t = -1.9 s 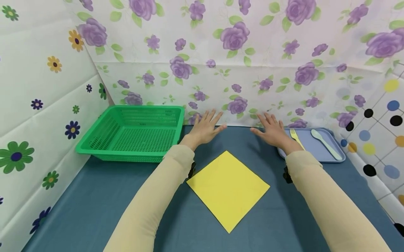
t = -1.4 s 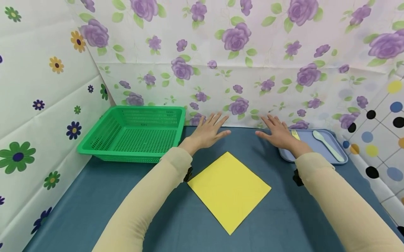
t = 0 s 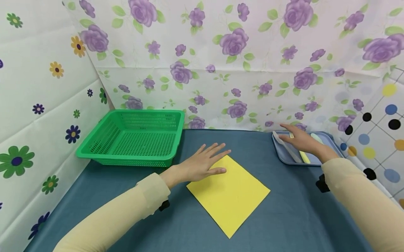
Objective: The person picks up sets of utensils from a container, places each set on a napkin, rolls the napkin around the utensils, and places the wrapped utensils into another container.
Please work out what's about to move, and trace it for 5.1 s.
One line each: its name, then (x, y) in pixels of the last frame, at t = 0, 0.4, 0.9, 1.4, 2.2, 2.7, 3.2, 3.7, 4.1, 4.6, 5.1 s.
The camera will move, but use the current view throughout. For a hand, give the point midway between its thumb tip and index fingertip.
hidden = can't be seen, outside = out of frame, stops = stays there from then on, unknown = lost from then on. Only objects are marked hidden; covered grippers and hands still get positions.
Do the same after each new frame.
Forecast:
left hand: (225, 159) (223, 173) (221, 187) unknown
right hand: (274, 129) (276, 128) (279, 129) (282, 131) (284, 136) (283, 136) (283, 138) (282, 140) (281, 141) (281, 142) (282, 145)

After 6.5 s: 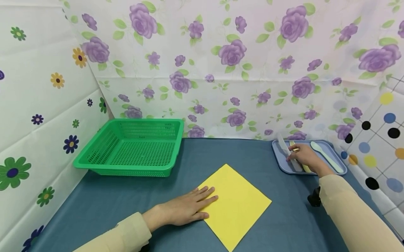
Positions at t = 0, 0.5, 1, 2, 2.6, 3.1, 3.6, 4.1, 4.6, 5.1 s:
white plastic knife: (288, 153) (290, 150) (290, 151) (292, 150) (293, 148) (293, 147) (292, 147) (290, 146) (283, 147) (274, 147)
right hand: (284, 152) (285, 149) (287, 148) (287, 147) (290, 146) (289, 146) (286, 146) (284, 146) (278, 145) (269, 146)

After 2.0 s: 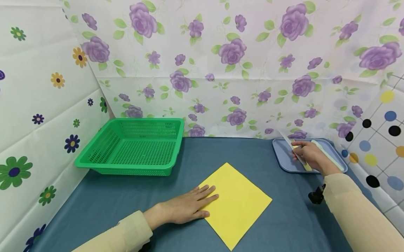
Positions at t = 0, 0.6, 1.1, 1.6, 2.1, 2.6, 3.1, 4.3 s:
white plastic knife: (292, 149) (294, 146) (293, 145) (292, 145) (290, 145) (284, 146) (274, 146) (260, 151)
right hand: (288, 145) (290, 145) (290, 145) (287, 145) (284, 145) (278, 144) (269, 144) (255, 150)

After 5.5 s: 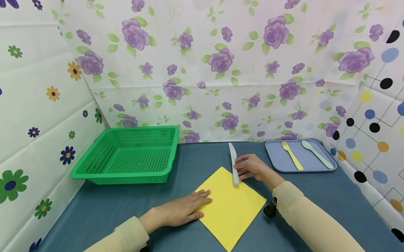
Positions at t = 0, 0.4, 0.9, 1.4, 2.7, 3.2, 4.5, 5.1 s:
white plastic knife: (234, 165) (224, 169) (221, 175) (217, 179) stops
right hand: (230, 163) (221, 168) (217, 173) (214, 178) (213, 180) (213, 181) (236, 161) (254, 152)

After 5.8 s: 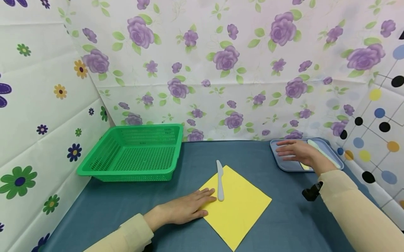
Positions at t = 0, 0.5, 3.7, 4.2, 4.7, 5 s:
yellow plastic fork: (300, 157) (300, 157) (299, 151) (299, 151) (297, 149) (292, 148)
right hand: (273, 145) (288, 143) (295, 151) (294, 150) (293, 147) (287, 146)

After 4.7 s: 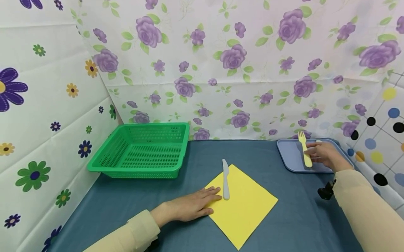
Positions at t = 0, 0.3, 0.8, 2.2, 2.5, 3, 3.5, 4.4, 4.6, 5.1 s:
yellow plastic fork: (305, 149) (299, 148) (286, 148) (255, 162) (250, 165) (240, 173) (237, 174) (234, 179) stops
right hand: (300, 147) (295, 146) (280, 145) (250, 159) (246, 162) (236, 170) (233, 171) (230, 176) stops

